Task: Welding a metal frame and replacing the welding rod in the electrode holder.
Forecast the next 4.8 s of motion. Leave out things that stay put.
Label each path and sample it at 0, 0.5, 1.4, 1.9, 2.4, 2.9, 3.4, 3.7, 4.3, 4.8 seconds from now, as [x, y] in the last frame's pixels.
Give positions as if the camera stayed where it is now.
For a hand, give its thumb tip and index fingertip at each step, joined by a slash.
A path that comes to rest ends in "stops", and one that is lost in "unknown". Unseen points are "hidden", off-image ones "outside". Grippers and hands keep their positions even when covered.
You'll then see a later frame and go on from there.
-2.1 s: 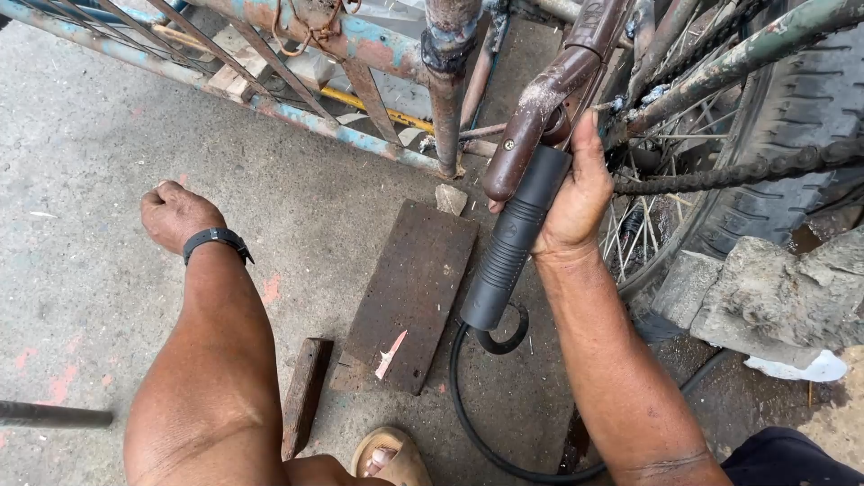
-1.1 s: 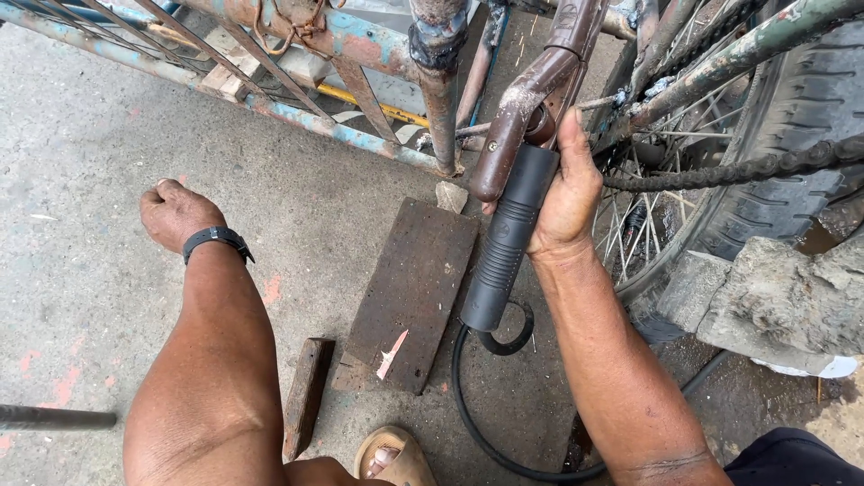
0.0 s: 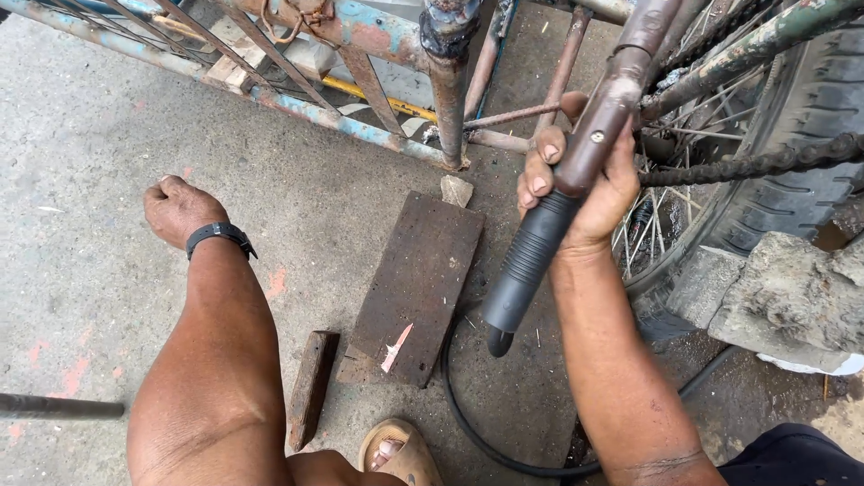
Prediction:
electrode holder with black handle and brown clamp: [578, 169] [553, 164] [545, 163] [539, 162] [536, 161] [535, 159] [535, 157] [536, 157] [537, 150] [537, 150]
right hand: [623, 128]/[565, 104] [601, 115]/[533, 105] [594, 114]/[530, 127] [582, 111]/[518, 116] [581, 112]/[528, 98] [579, 111]/[517, 111] [575, 104]/[520, 104] [578, 105]/[514, 115] [581, 94]/[512, 100] [583, 93]/[539, 81]

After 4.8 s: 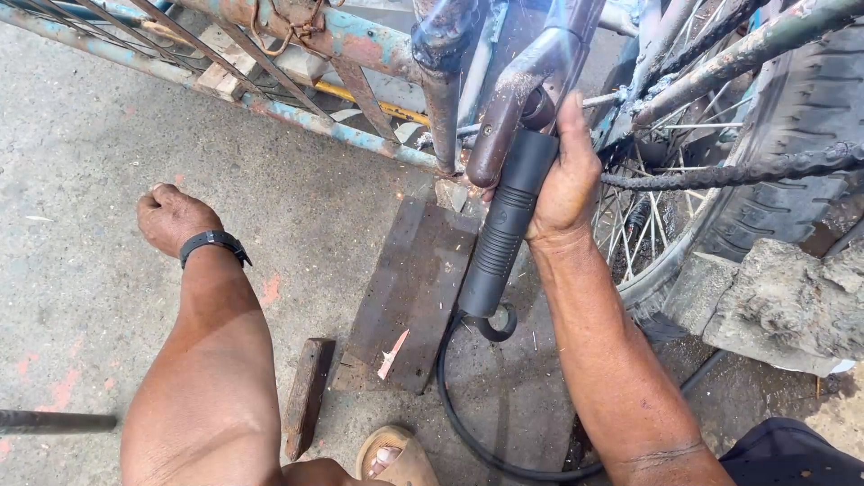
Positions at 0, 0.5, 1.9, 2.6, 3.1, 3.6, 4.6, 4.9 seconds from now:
electrode holder with black handle and brown clamp: [529, 154] [531, 155] [522, 147] [526, 146] [524, 145] [524, 146] [542, 143] [543, 137]
right hand: [574, 98]/[530, 86] [576, 99]/[509, 107] [565, 87]/[509, 71] [572, 89]/[499, 100] [572, 83]/[500, 55] [565, 91]/[501, 104] [597, 85]/[532, 96] [596, 74]/[522, 91]

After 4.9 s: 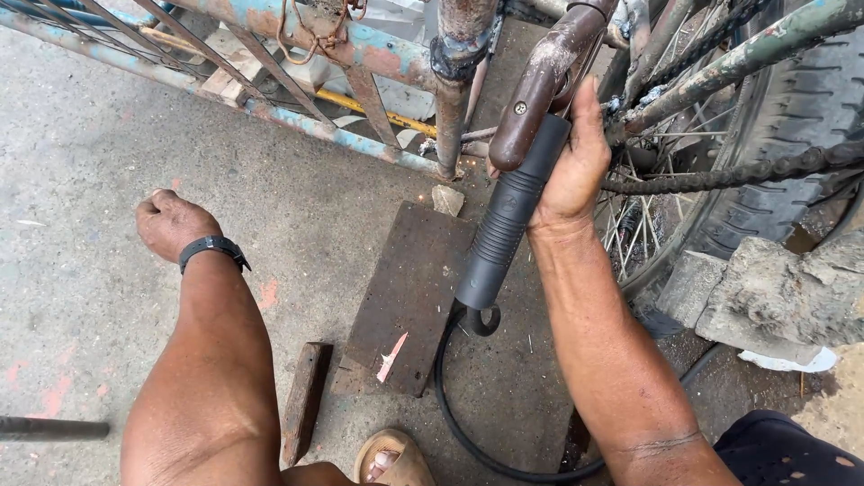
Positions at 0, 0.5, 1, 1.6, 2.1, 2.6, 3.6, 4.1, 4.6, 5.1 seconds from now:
electrode holder with black handle and brown clamp: [541, 143] [535, 137] [535, 137] [541, 138] [548, 130] [546, 130] [543, 128] [551, 124] [540, 122] [537, 121]
right hand: [592, 84]/[521, 99] [579, 73]/[536, 76] [580, 73]/[543, 61] [585, 71]/[526, 76] [596, 61]/[534, 78] [589, 62]/[528, 82] [587, 60]/[533, 50] [600, 58]/[559, 39] [585, 56]/[519, 63] [581, 52]/[529, 56]

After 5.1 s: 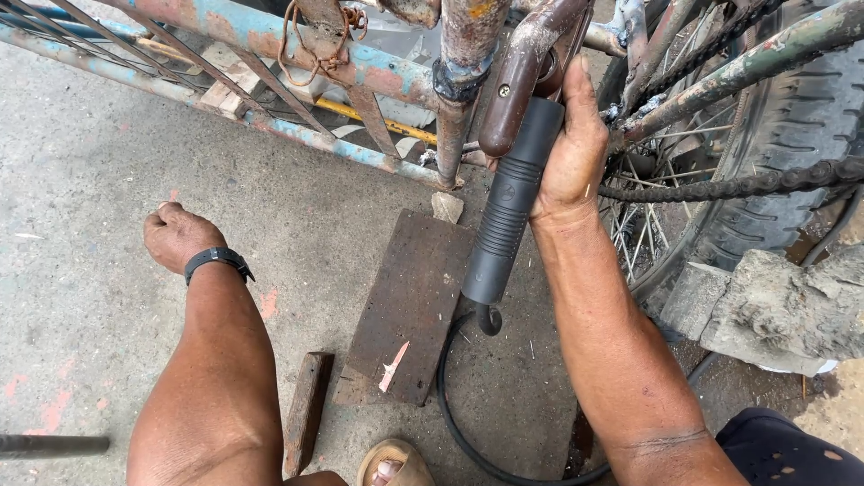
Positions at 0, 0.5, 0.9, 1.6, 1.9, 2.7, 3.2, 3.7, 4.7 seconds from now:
electrode holder with black handle and brown clamp: [535, 131] [534, 130] [535, 128] [540, 125] [537, 126] [544, 157] [536, 307] [507, 338] [518, 291]
right hand: [578, 64]/[525, 67] [579, 59]/[513, 71] [578, 57]/[514, 73] [588, 54]/[520, 60] [582, 51]/[527, 62] [589, 90]/[534, 93] [576, 278]/[533, 277] [491, 369]/[500, 332] [503, 345]/[506, 299]

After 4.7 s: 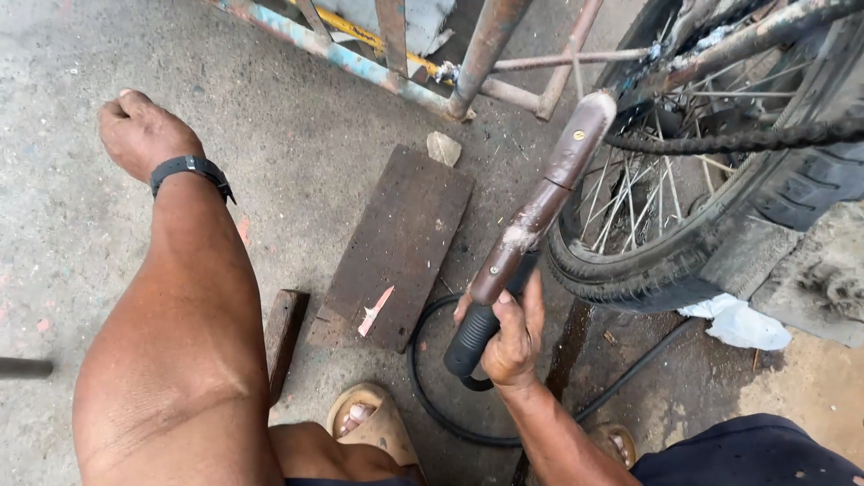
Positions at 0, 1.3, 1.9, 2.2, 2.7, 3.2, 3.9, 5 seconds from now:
electrode holder with black handle and brown clamp: [524, 240] [537, 193] [586, 118] [596, 115] [583, 87] [592, 103] [610, 114] [565, 97]
left hand: [122, 97]/[146, 114] [159, 95]/[175, 108] [135, 114]/[144, 132] [145, 111]/[152, 128] [132, 93]/[149, 109] [130, 94]/[149, 114] [128, 97]/[138, 111] [138, 97]/[150, 115]
right hand: [502, 295]/[508, 248] [489, 271]/[545, 220] [549, 192]/[609, 128] [556, 182]/[625, 123] [551, 110]/[628, 63] [583, 150]/[628, 80] [595, 153]/[583, 129] [565, 100]/[584, 61]

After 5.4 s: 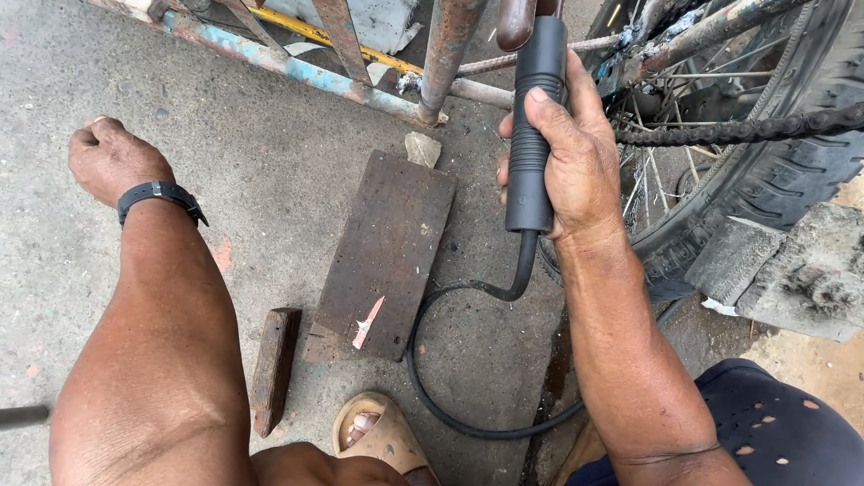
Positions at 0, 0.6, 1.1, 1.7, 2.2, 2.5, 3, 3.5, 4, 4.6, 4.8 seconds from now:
left hand: [100, 131]/[115, 145] [105, 127]/[120, 140] [106, 130]/[121, 144] [112, 130]/[125, 141] [109, 128]/[126, 141] [113, 129]/[126, 142] [113, 130]/[129, 137] [121, 128]/[138, 132] [121, 129]/[139, 135] stops
right hand: [535, 97]/[560, 47] [540, 94]/[555, 44] [540, 96]/[554, 49] [542, 96]/[556, 48] [543, 94]/[557, 46] [543, 92]/[554, 48] [551, 98]/[571, 51] [534, 88]/[555, 40] [534, 85]/[555, 40] [538, 81]/[551, 35] [535, 77]/[557, 33]

